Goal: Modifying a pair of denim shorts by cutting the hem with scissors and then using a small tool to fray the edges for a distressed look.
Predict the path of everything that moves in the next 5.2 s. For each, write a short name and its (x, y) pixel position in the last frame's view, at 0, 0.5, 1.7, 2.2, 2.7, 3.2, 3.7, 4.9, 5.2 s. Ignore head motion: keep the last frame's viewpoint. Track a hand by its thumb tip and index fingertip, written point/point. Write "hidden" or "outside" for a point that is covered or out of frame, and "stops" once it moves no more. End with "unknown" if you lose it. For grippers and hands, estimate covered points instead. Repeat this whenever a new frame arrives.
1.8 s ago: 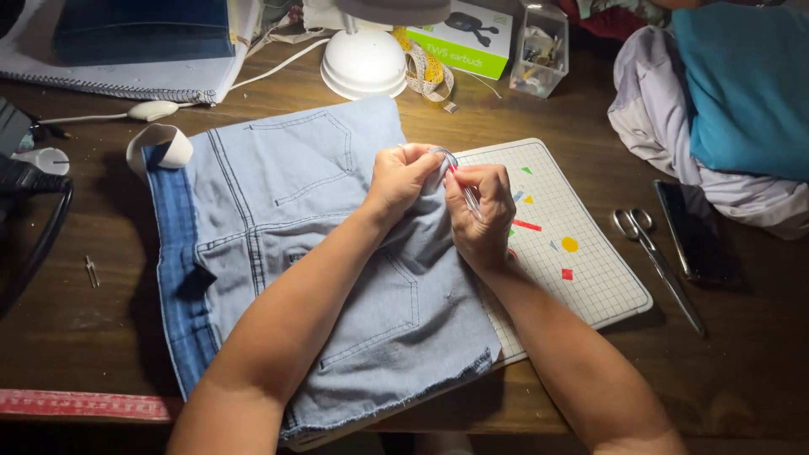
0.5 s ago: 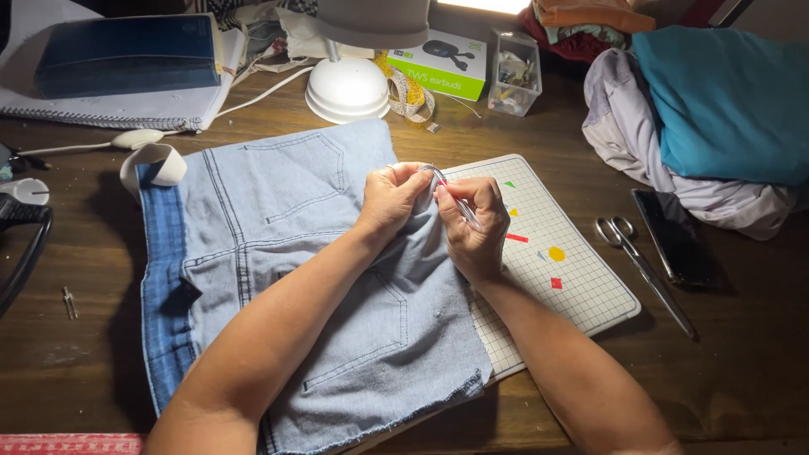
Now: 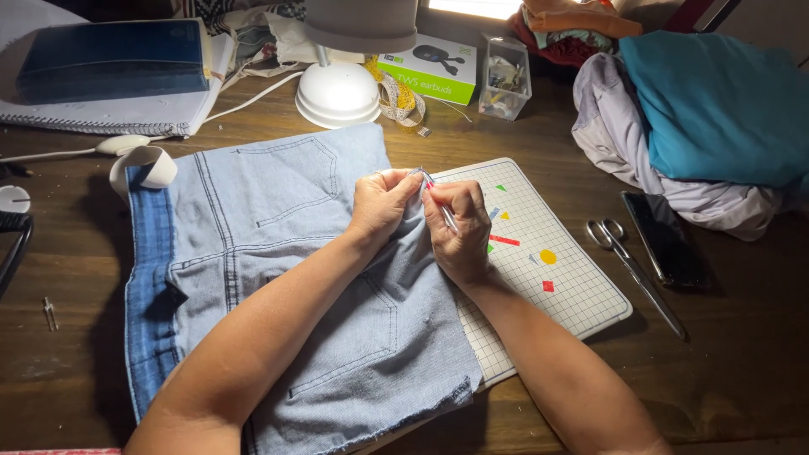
seam ripper with red tip and clear handle: (440, 203) (483, 166) (477, 224) (495, 224) (484, 228) (477, 222) (494, 227) (480, 227) (549, 193)
left hand: (425, 176)/(423, 173) (440, 198)/(444, 193) (447, 206)/(448, 204) (446, 204)/(448, 199) (452, 208)/(452, 199) (456, 210)/(454, 201) (453, 211)/(451, 204) (456, 214)/(456, 207) (456, 219)/(456, 212)
right hand: (426, 194)/(432, 197) (476, 166)/(476, 168) (462, 217)/(470, 223) (479, 215)/(491, 224) (471, 219)/(481, 229) (466, 218)/(473, 226) (479, 221)/(491, 230) (468, 220)/(477, 229) (523, 187)/(528, 202)

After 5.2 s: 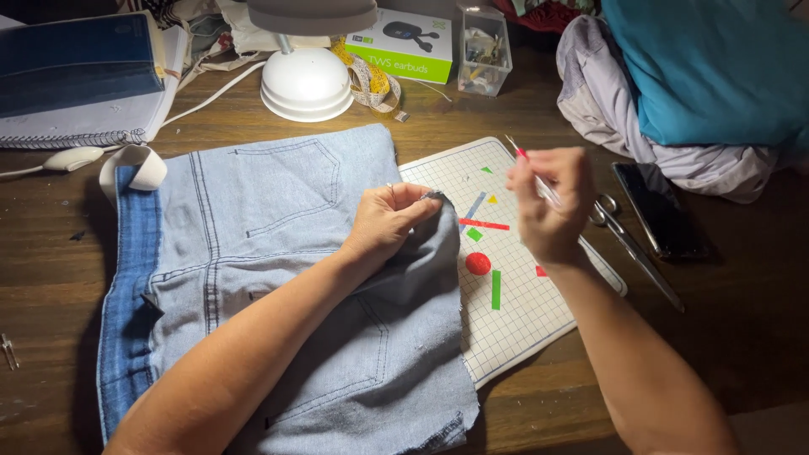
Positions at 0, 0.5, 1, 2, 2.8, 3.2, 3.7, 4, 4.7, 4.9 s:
light blue denim shorts: (287, 282) (286, 282) (286, 283) (298, 297) (377, 323) (366, 308) stops
seam ripper with red tip and clear handle: (535, 174) (476, 221) (475, 222) (489, 238) (498, 216) (500, 209) (549, 232) (486, 234) (466, 233) (465, 232)
left hand: (440, 209)/(439, 201) (440, 206)/(439, 196) (439, 206)/(440, 195) (434, 236)/(443, 237) (456, 234)/(445, 190) (464, 233)/(451, 209) (450, 214)/(445, 202) (448, 221)/(445, 201) (447, 220)/(446, 197) (449, 217)/(447, 190)
right hand: (507, 170)/(513, 186) (461, 213)/(472, 223) (459, 214)/(470, 224) (441, 248)/(435, 263) (527, 216)/(510, 216) (495, 227)/(485, 226) (572, 190)/(515, 194) (469, 230)/(470, 224) (449, 230)/(449, 222) (448, 229)/(446, 219)

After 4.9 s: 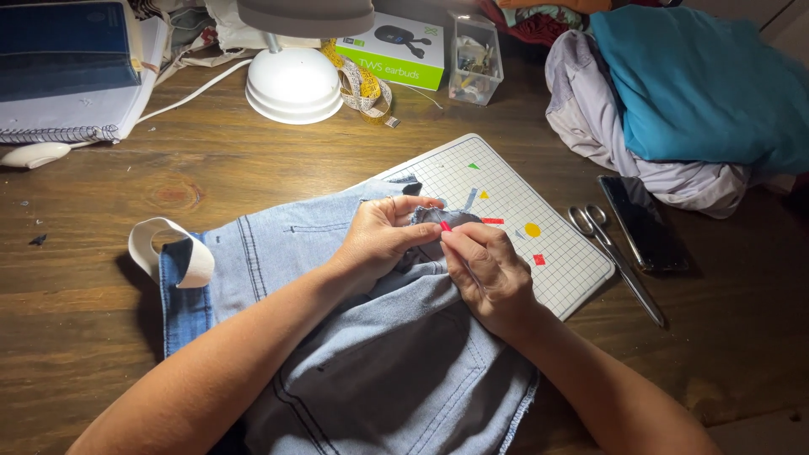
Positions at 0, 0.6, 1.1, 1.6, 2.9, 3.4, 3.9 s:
seam ripper with red tip and clear handle: (459, 249) (512, 198) (475, 257) (471, 254) (510, 231) (475, 259) (532, 188)
left hand: (442, 231)/(440, 203) (452, 235)/(454, 222) (444, 229)/(447, 212) (442, 224)/(446, 212) (449, 230)/(455, 219) (451, 227)/(456, 214) (451, 234)/(457, 228)
right hand: (441, 245)/(440, 235) (494, 205)/(490, 196) (454, 253)/(455, 241) (453, 248)/(451, 237) (504, 214)/(503, 210) (452, 257)/(456, 245) (512, 207)/(510, 200)

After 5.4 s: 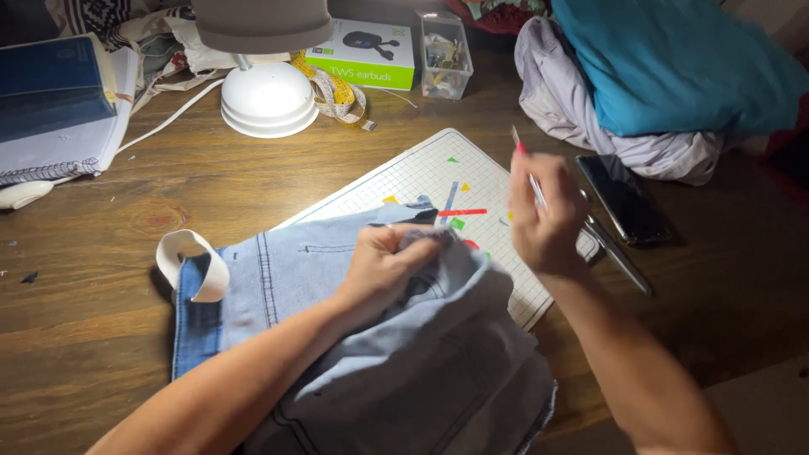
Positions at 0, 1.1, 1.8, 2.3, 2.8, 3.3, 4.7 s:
seam ripper with red tip and clear handle: (530, 173) (455, 254) (466, 261) (472, 263) (474, 252) (466, 259) (513, 213)
left hand: (436, 248)/(439, 243) (427, 236)/(427, 240) (430, 234)/(431, 231) (431, 231)/(432, 229) (427, 230)/(430, 227) (429, 234)/(431, 232) (438, 241)/(442, 233)
right hand: (500, 199)/(500, 196) (441, 252)/(448, 251) (446, 261)/(454, 258) (452, 265)/(460, 262) (453, 249)/(465, 248) (448, 254)/(459, 255) (499, 211)/(502, 218)

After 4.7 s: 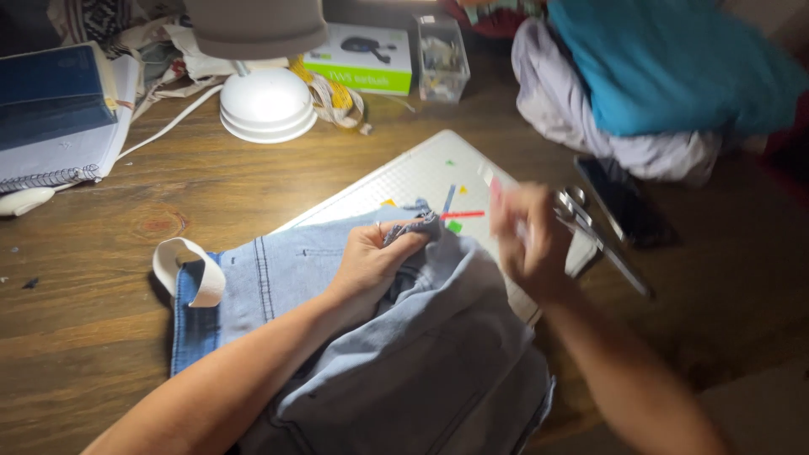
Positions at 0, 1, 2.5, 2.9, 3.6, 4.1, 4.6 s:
seam ripper with red tip and clear handle: (508, 210) (451, 263) (460, 268) (478, 238) (470, 278) (490, 258) (471, 271)
left hand: (434, 240)/(438, 231) (432, 226)/(432, 222) (435, 240)/(439, 248) (450, 260)/(453, 262) (443, 244)/(449, 231) stops
right hand: (494, 208)/(497, 215) (434, 265)/(439, 256) (443, 270)/(451, 263) (480, 216)/(481, 211) (450, 276)/(459, 270) (469, 259)/(479, 258) (450, 270)/(459, 264)

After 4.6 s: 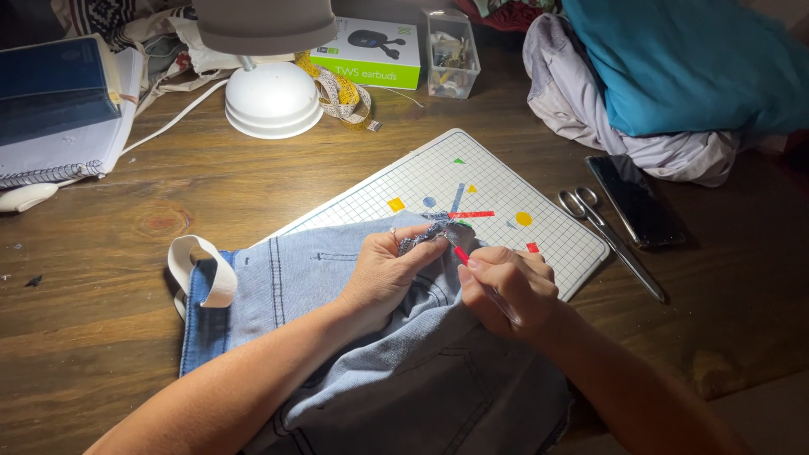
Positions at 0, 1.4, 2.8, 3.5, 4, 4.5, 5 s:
seam ripper with red tip and clear handle: (479, 276) (486, 270) (475, 246) (487, 287) (478, 274) (512, 272) (490, 285)
left hand: (451, 243)/(454, 228) (445, 240)/(443, 224) (457, 268)/(457, 254) (452, 254)/(455, 241) (443, 249)/(442, 248) (459, 257)/(459, 249) (452, 252)/(451, 246)
right hand: (458, 274)/(467, 269) (469, 269)/(474, 268) (470, 221)/(474, 222) (469, 284)/(476, 280) (455, 272)/(462, 265) (500, 263)/(503, 273) (472, 284)/(477, 275)

